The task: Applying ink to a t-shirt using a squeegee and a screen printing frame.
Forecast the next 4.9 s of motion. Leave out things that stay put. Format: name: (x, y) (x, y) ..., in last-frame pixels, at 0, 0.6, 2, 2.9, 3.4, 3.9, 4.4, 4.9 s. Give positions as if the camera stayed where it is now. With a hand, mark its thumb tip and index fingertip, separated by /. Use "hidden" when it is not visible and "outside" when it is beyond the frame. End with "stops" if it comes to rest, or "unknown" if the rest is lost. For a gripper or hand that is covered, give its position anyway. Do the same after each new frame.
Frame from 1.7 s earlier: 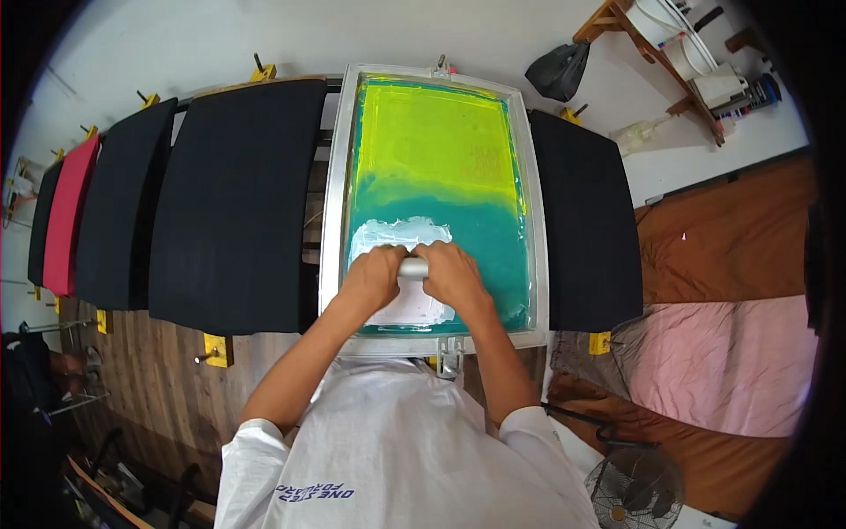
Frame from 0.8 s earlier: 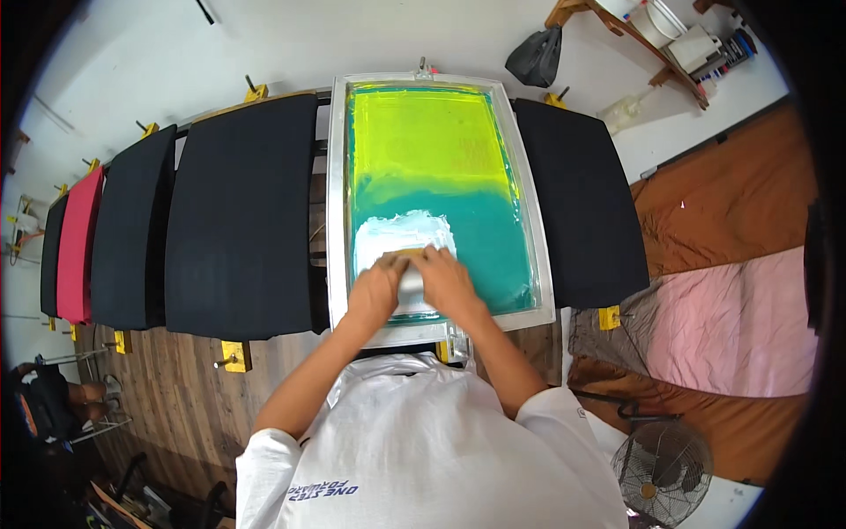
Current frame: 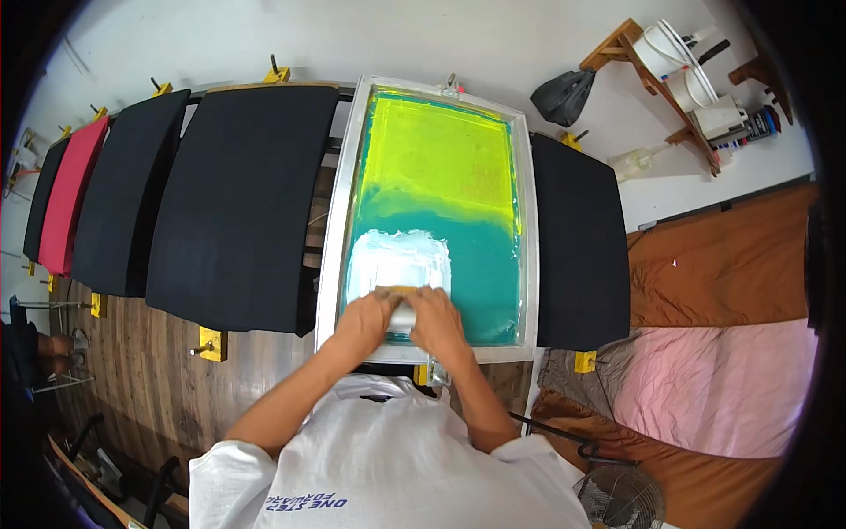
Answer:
squeegee with silver handle and yellow blade: (402, 307) (405, 279) (412, 301) (397, 349) (401, 310) (402, 265) (401, 301) (397, 347)
left hand: (378, 316)/(398, 297) (381, 288)/(400, 268) (383, 310)/(408, 289) (367, 366)/(392, 337) (369, 330)/(395, 302) (375, 271)/(395, 254) (373, 310)/(396, 291) (369, 362)/(390, 335)
right hand: (420, 321)/(408, 299) (425, 296)/(410, 271) (429, 314)/(417, 297) (419, 367)/(405, 339) (417, 325)/(408, 306) (424, 274)/(409, 257) (422, 316)/(408, 292) (414, 368)/(405, 340)

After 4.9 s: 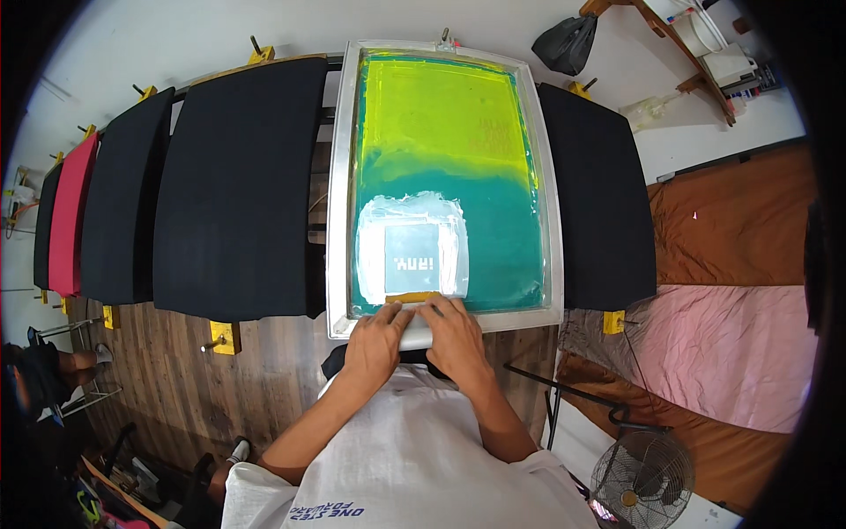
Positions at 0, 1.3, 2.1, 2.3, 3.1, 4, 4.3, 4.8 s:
right hand: (435, 340)/(422, 312) (465, 349)/(461, 355) stops

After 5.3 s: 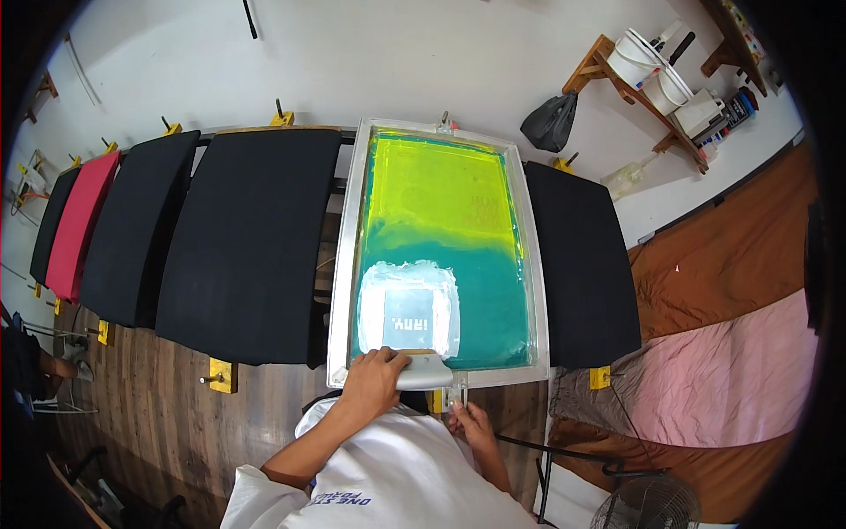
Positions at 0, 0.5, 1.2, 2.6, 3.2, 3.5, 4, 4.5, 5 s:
squeegee with silver handle and yellow blade: (416, 370) (409, 371) (410, 298) (387, 284) (381, 342) (393, 359) (396, 315) (399, 331) (414, 346)
left hand: (391, 387)/(405, 359) (388, 375)/(407, 356) (403, 310)/(406, 296) (364, 294)/(380, 280) (362, 358)/(376, 331) (373, 378)/(387, 351) (377, 330)/(400, 304) (371, 345)/(394, 320) (393, 355)/(413, 332)
right hand: (459, 401)/(453, 414) (426, 382)/(417, 359) (430, 311)/(427, 300) (412, 296)/(402, 285) (405, 343)/(388, 332) (415, 353)/(402, 350) (415, 319)/(413, 305) (413, 343)/(402, 328) (431, 361)/(420, 340)

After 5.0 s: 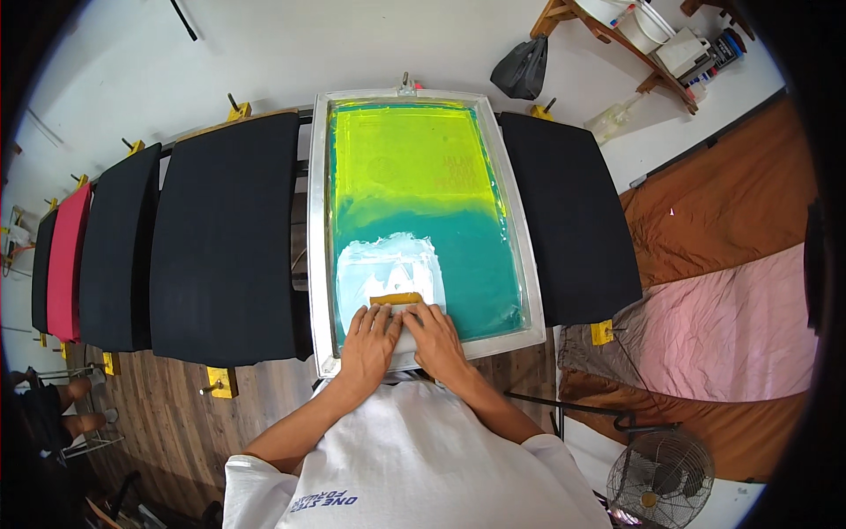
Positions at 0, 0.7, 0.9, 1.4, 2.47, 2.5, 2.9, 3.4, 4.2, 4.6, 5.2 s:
squeegee with silver handle and yellow blade: (400, 324) (405, 252) (410, 274) (415, 324) (403, 312) (406, 315) (403, 289) (408, 309) (389, 268) (397, 331) (398, 315)
left hand: (380, 337)/(397, 310) (382, 261)/(396, 250) (387, 281)/(400, 270) (388, 326)/(407, 317) (398, 329)/(401, 304) (400, 330)/(403, 305) (383, 313)/(398, 283) (386, 339)/(395, 307) (364, 283)/(371, 268) (371, 353)/(388, 322) (369, 338)/(388, 307)
right hand: (420, 337)/(405, 317) (431, 259)/(414, 246) (433, 279)/(421, 267) (433, 337)/(427, 325) (432, 335)/(412, 308) (434, 336)/(415, 308) (419, 299)/(410, 284) (412, 318)/(407, 306) (408, 278)/(397, 266) (420, 342)/(405, 320) (418, 332)/(403, 309)

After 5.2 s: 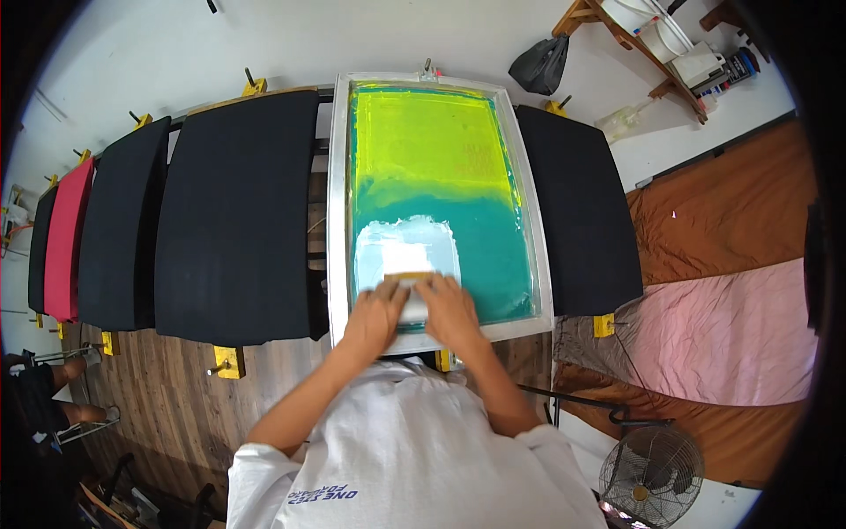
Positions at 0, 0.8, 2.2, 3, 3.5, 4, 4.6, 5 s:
squeegee with silver handle and yellow blade: (414, 296) (408, 320) (410, 313) (419, 328) (403, 281) (422, 276) (420, 309) (421, 276)
left hand: (384, 318)/(405, 288) (379, 350)/(399, 312) (385, 339)/(405, 302) (397, 355)/(412, 317) (380, 300)/(396, 275) (400, 292)/(418, 266) (399, 324)/(410, 301) (397, 296)/(412, 270)
right hand: (433, 315)/(419, 290) (418, 331)/(405, 314) (428, 324)/(416, 303) (439, 341)/(421, 313) (426, 290)/(409, 272) (442, 284)/(428, 269) (446, 320)/(425, 296) (443, 291)/(429, 263)

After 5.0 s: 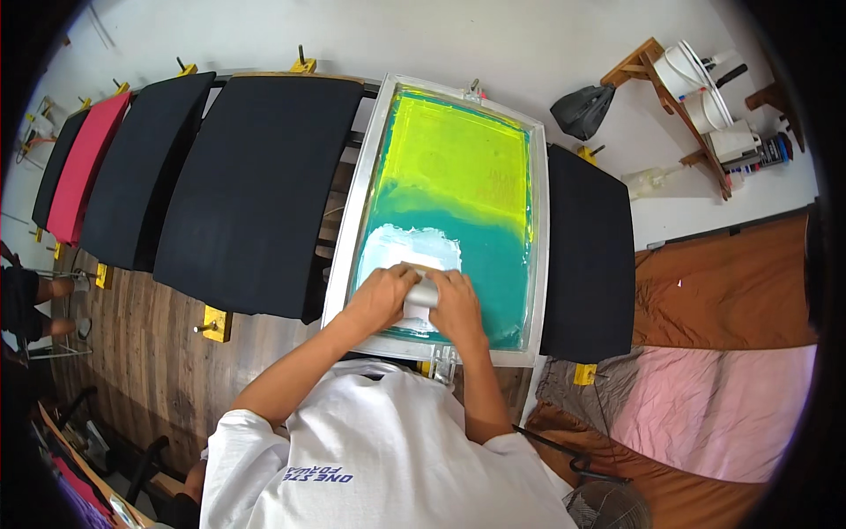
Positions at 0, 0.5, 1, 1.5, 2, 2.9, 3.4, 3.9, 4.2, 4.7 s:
squeegee with silver handle and yellow blade: (422, 287) (409, 295) (404, 339) (412, 285) (423, 288) (416, 280) (412, 283) (412, 292) (412, 295) (409, 306)
left hand: (394, 300)/(415, 279) (382, 307)/(397, 288) (370, 360)/(393, 331) (387, 300)/(403, 280) (396, 296)/(409, 280) (383, 293)/(405, 263) (379, 302)/(407, 268) (381, 310)/(408, 276) (380, 311)/(410, 275) (378, 323)/(405, 284)
right hand: (439, 306)/(432, 275) (429, 307)/(415, 283) (419, 352)/(409, 328) (434, 302)/(420, 277) (443, 301)/(427, 275) (428, 303)/(418, 270) (425, 306)/(415, 275) (424, 314)/(411, 284) (422, 309)/(413, 284) (418, 315)/(408, 294)

